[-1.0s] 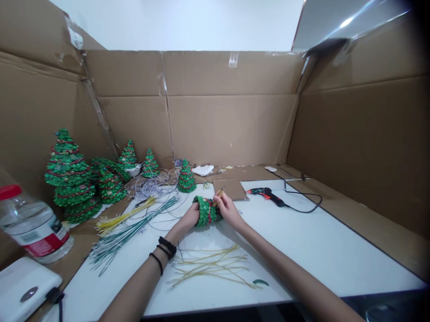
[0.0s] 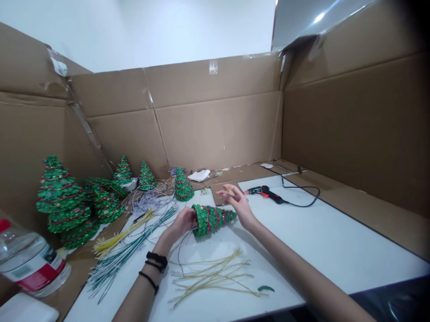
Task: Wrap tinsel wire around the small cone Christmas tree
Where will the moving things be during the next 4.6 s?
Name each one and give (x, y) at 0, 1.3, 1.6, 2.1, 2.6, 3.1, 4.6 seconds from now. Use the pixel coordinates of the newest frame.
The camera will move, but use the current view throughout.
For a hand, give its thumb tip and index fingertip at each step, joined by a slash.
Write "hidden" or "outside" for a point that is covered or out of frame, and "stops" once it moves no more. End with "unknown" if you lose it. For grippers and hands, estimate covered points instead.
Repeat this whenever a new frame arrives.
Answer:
wooden-handled awl: (230, 191) (239, 201) (235, 198) (234, 201) (234, 204) (246, 214) (195, 258)
right hand: (226, 193)/(225, 189) (223, 196)/(228, 211) (218, 198)/(223, 212) (217, 201)/(222, 216) (216, 203)/(222, 216) (228, 203)/(223, 214) (203, 256)/(204, 254)

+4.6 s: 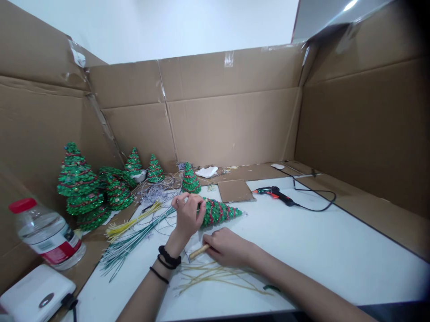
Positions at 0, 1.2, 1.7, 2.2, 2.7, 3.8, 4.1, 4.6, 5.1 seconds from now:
wooden-handled awl: (200, 250) (218, 212) (218, 215) (208, 241) (220, 213) (243, 199) (242, 200) (242, 200) (245, 195)
thin yellow wire strand: hidden hidden hidden hidden hidden (221, 247) (221, 249) (223, 250) (218, 236)
left hand: (202, 202)/(203, 204) (189, 205)/(193, 194) (209, 203)/(214, 201) (205, 205)/(210, 210) (183, 197)/(190, 185) (225, 210)/(228, 220) stops
right hand: (208, 249)/(209, 248) (221, 218)/(219, 219) (214, 223)/(215, 224) (216, 235)/(215, 235) (219, 216)/(217, 218) (226, 200)/(223, 207) (225, 203)/(226, 209) (224, 204)/(224, 210) (228, 201)/(231, 205)

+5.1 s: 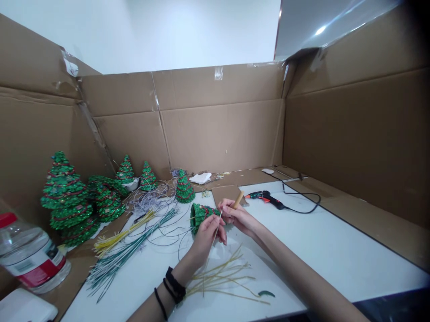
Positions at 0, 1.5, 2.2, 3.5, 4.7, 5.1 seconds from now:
wooden-handled awl: (238, 200) (254, 193) (255, 199) (227, 221) (227, 210) (225, 213)
thin yellow wire strand: (213, 243) (227, 217) (210, 198) (207, 214) hidden hidden
left hand: (220, 217)/(223, 225) (226, 222)/(226, 229) (206, 215)/(205, 221) (194, 214)/(194, 229) (201, 208)/(199, 217) (199, 208)/(198, 223)
right hand: (222, 207)/(224, 211) (237, 190)/(233, 184) (250, 188)/(255, 174) (218, 209)/(217, 212) (224, 210)/(222, 212) (220, 210)/(221, 213)

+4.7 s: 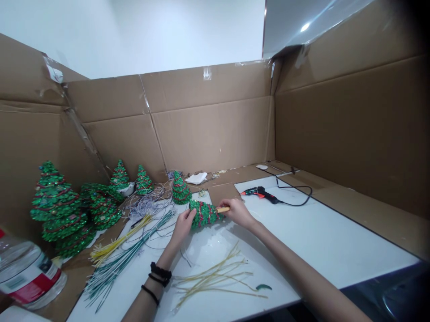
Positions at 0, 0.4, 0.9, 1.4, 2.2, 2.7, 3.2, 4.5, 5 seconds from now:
wooden-handled awl: (223, 209) (221, 213) (220, 216) (216, 219) (224, 209) (224, 213) hidden (216, 222) (260, 195)
left hand: (197, 209)/(195, 218) (195, 210)/(195, 225) (193, 208)/(193, 224) (194, 210)/(200, 208) (188, 205)/(200, 217) (188, 207)/(190, 222) (196, 212)/(192, 223) (186, 217)/(191, 221) (189, 216)/(192, 221)
right hand: (220, 210)/(219, 212) (217, 209)/(218, 213) (221, 212)/(218, 213) (222, 219)/(213, 213) (231, 211)/(222, 207) (231, 212)/(220, 208) unknown

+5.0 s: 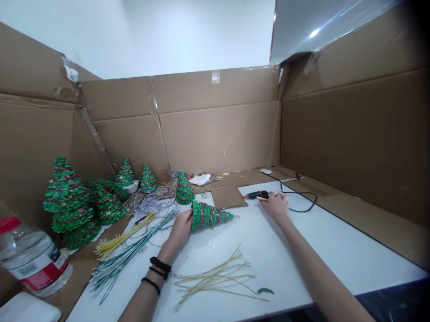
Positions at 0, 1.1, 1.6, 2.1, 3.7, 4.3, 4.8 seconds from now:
wooden-handled awl: (263, 199) (260, 194) (239, 205) (242, 205) (243, 203) (266, 198) (247, 197)
black and orange hot glue gun: (263, 194) (255, 184) (226, 192) (228, 194) (229, 193) (266, 194) (265, 197)
right hand: (262, 199)/(269, 196) (260, 194)/(260, 184) (233, 199)/(230, 190) (237, 198)/(231, 192) (238, 195)/(234, 190) (265, 199)/(270, 197) (240, 197)/(239, 192)

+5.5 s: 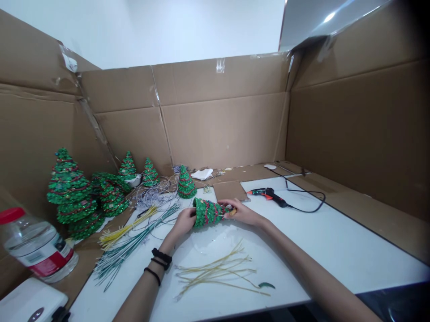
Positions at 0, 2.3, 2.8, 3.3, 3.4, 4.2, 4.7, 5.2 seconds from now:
wooden-handled awl: (231, 212) (230, 214) (229, 215) (229, 214) (229, 214) (228, 215) (235, 209) (243, 202)
right hand: (223, 216)/(218, 203) (219, 216)/(215, 204) (219, 217)/(215, 205) (219, 217)/(215, 205) (219, 217)/(215, 205) (218, 219)/(215, 206) (226, 199)/(220, 198) (229, 193)/(225, 213)

